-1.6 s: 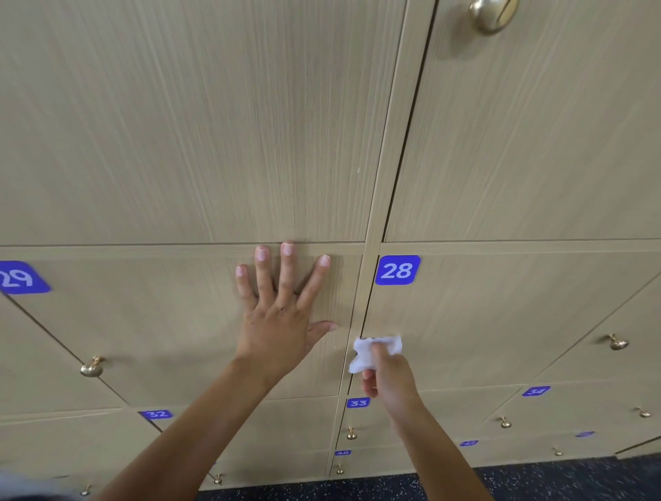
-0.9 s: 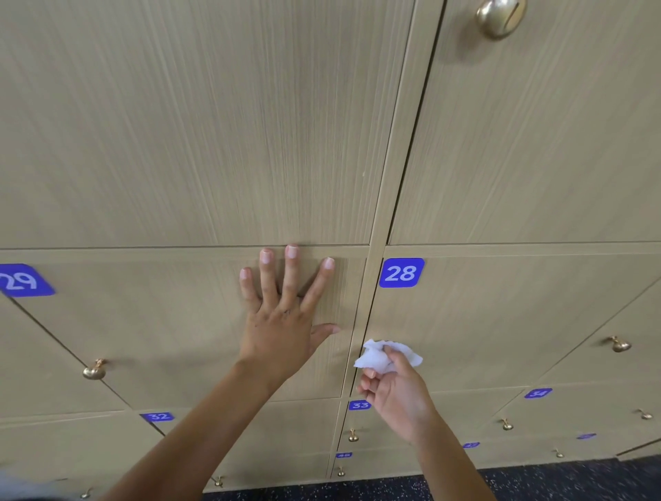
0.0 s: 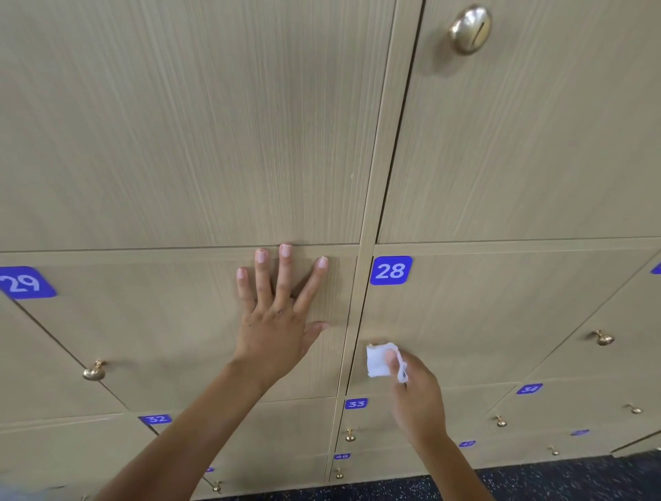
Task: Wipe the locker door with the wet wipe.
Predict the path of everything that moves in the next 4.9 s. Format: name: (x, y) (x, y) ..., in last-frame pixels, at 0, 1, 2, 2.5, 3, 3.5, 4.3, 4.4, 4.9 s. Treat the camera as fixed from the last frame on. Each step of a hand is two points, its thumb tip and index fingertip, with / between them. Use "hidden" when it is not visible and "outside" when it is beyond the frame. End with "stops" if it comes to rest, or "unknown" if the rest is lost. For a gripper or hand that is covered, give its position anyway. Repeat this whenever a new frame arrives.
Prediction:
white wet wipe: (384, 361) (466, 156) (469, 36) (453, 36) (451, 74) (477, 17) (441, 17) (440, 14) (439, 38)
left hand: (324, 320)/(316, 253) (363, 107)/outside (386, 34)/outside (387, 36)/outside (391, 35)/outside (392, 37)/outside (392, 37)/outside (392, 38)/outside (394, 35)/outside
right hand: (394, 351)/(386, 371) (501, 130)/(482, 145) outside/(458, 47) outside/(458, 43) (465, 48)/(452, 25) (502, 27)/(476, 21) outside/(490, 42) outside/(486, 49) (435, 9)/(494, 22)

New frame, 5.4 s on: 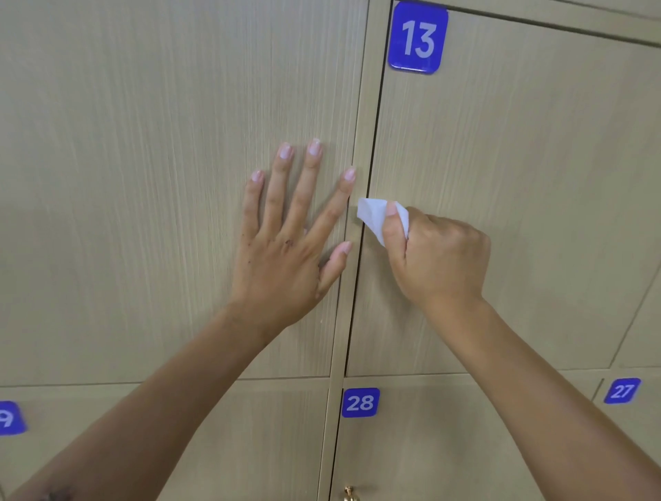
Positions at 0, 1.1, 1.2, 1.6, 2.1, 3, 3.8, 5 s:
white wet wipe: (380, 218) (433, 159) (443, 130) outside outside outside outside outside
left hand: (346, 236)/(341, 170) (349, 138)/(353, 46) (354, 104)/outside outside outside outside outside outside
right hand: (407, 198)/(417, 243) (419, 154)/(435, 130) (427, 124)/(444, 97) outside outside outside outside outside

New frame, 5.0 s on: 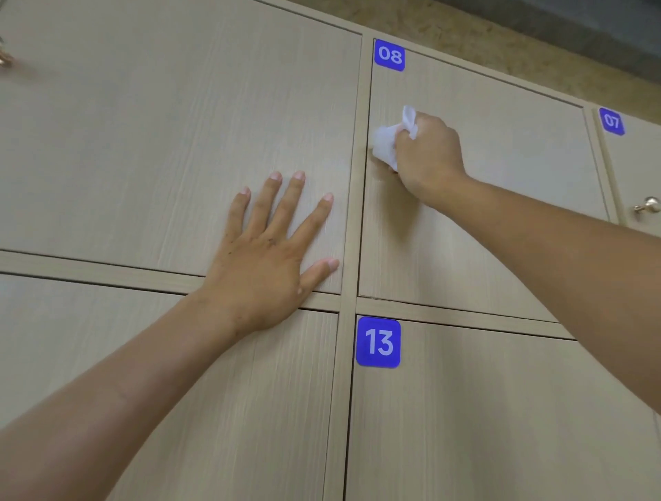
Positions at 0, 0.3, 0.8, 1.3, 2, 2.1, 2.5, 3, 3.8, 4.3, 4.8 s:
white wet wipe: (393, 139) (381, 129) (386, 119) (386, 127) (406, 135) (413, 141) (413, 188) (412, 344) outside outside hidden
left hand: (332, 255)/(325, 191) (331, 255)/(324, 190) (331, 255)/(325, 191) (330, 255)/(323, 190) (331, 254)/(324, 189) (332, 255)/(324, 188) (334, 278)/(327, 212) (340, 383)/(332, 323) outside outside unknown
right hand: (406, 130)/(392, 136) (384, 127)/(392, 125) (385, 120)/(392, 126) (378, 124)/(402, 139) (409, 122)/(422, 142) (419, 128)/(430, 149) (422, 167)/(434, 199) (422, 308)/(444, 362) outside outside unknown

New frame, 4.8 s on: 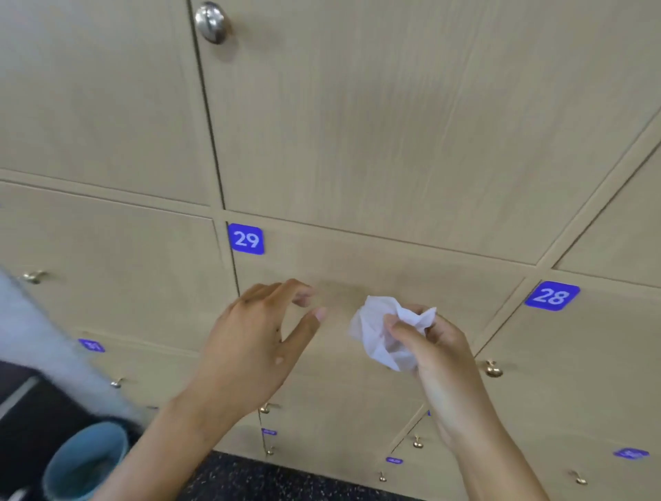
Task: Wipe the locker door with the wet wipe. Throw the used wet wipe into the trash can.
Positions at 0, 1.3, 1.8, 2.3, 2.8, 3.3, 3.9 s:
white wet wipe: (388, 332) (7, 371) (7, 335) outside (1, 410) (29, 440) (62, 452)
left hand: (323, 308)/(314, 299) outside outside outside outside outside outside
right hand: (389, 314)/(382, 331) (0, 357)/(15, 372) (5, 322)/(6, 333) outside (4, 401)/(6, 404) (35, 433)/(30, 435) (60, 448)/(65, 452)

